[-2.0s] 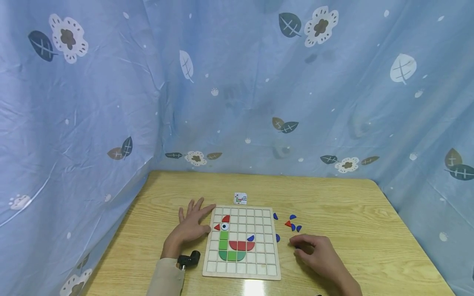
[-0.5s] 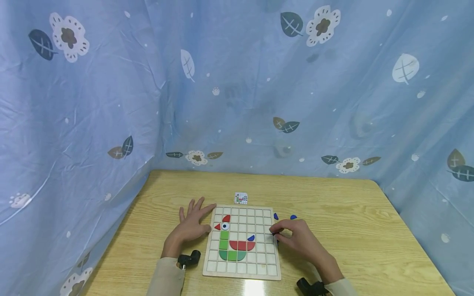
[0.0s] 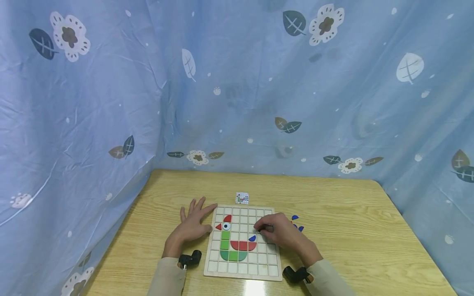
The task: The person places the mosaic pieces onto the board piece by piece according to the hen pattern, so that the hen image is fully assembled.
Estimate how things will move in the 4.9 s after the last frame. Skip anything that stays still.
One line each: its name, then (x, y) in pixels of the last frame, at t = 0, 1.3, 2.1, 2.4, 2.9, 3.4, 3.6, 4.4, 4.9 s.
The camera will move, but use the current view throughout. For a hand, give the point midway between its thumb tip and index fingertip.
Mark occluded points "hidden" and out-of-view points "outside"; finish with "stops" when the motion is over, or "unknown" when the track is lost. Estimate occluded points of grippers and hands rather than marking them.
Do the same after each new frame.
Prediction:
blue semicircle mosaic piece: (301, 229) (301, 229) (302, 240) (304, 242) (297, 242) (289, 239) (280, 238) (261, 239) (261, 239)
right hand: (258, 232) (291, 227) (304, 242) (309, 244) (297, 245) (290, 242) (281, 241) (260, 242) (258, 243)

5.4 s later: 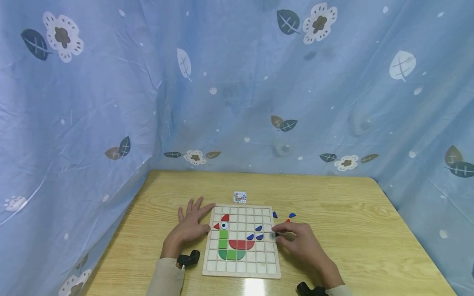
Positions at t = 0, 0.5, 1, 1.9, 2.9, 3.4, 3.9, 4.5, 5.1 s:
blue semicircle mosaic piece: (277, 235) (288, 241) (290, 241) (284, 245) (261, 246) stops
blue semicircle mosaic piece: (293, 226) (293, 226) (293, 226) (293, 226) (293, 226) (293, 226) (293, 226) (293, 231) (293, 236)
right hand: (275, 238) (288, 244) (287, 243) (284, 248) (257, 251) (257, 252) (256, 253) (280, 233) (294, 239)

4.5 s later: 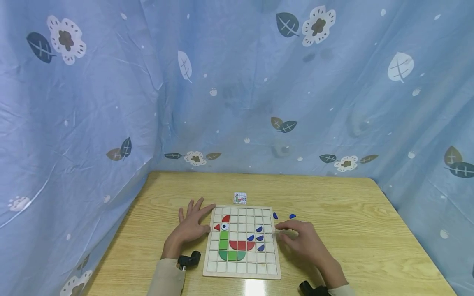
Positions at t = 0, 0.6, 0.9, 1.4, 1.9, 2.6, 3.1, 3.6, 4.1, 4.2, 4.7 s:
blue semicircle mosaic piece: (293, 231) (293, 236) (295, 233) (302, 246) (303, 248) (275, 227) (267, 228) stops
blue semicircle mosaic piece: (293, 216) (293, 216) (293, 216) (293, 216) (293, 216) (293, 216) (293, 216) (293, 216) (293, 216) (292, 216) (296, 229)
right hand: (280, 234) (295, 240) (294, 235) (302, 244) (302, 250) (274, 229) (266, 227) (269, 227) (297, 216) (295, 217) (298, 229)

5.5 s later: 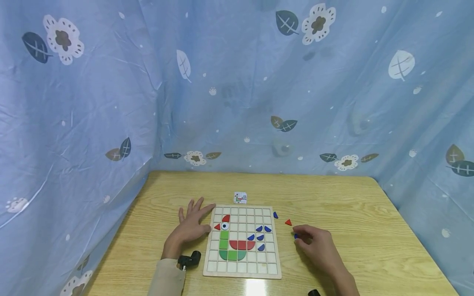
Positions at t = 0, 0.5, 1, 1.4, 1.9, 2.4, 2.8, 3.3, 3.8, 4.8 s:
blue semicircle mosaic piece: (296, 236) (289, 234) (269, 236) stops
right hand: (296, 237) (288, 236) (269, 236) (268, 236) (267, 238) (280, 231) (295, 222) (285, 216) (275, 216) (283, 224)

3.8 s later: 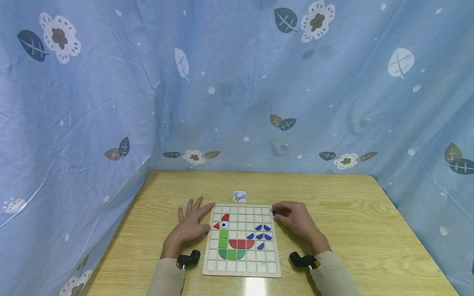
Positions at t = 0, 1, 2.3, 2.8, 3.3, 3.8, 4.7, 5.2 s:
blue semicircle mosaic piece: (274, 213) (281, 221) (268, 245) stops
right hand: (275, 214) (282, 222) (268, 246) (267, 248) (279, 237) (295, 217) (288, 220) (288, 221)

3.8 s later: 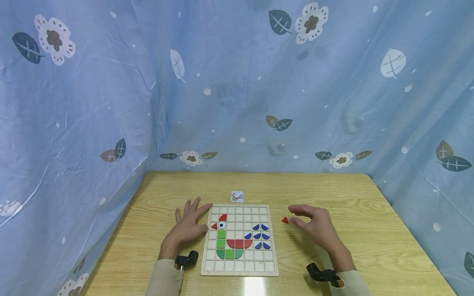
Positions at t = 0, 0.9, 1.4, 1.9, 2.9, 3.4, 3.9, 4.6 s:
red triangle mosaic piece: (285, 220) (284, 220) (285, 220) (273, 226) (230, 265) stops
right hand: (292, 216) (285, 220) (285, 220) (274, 227) (226, 269) stops

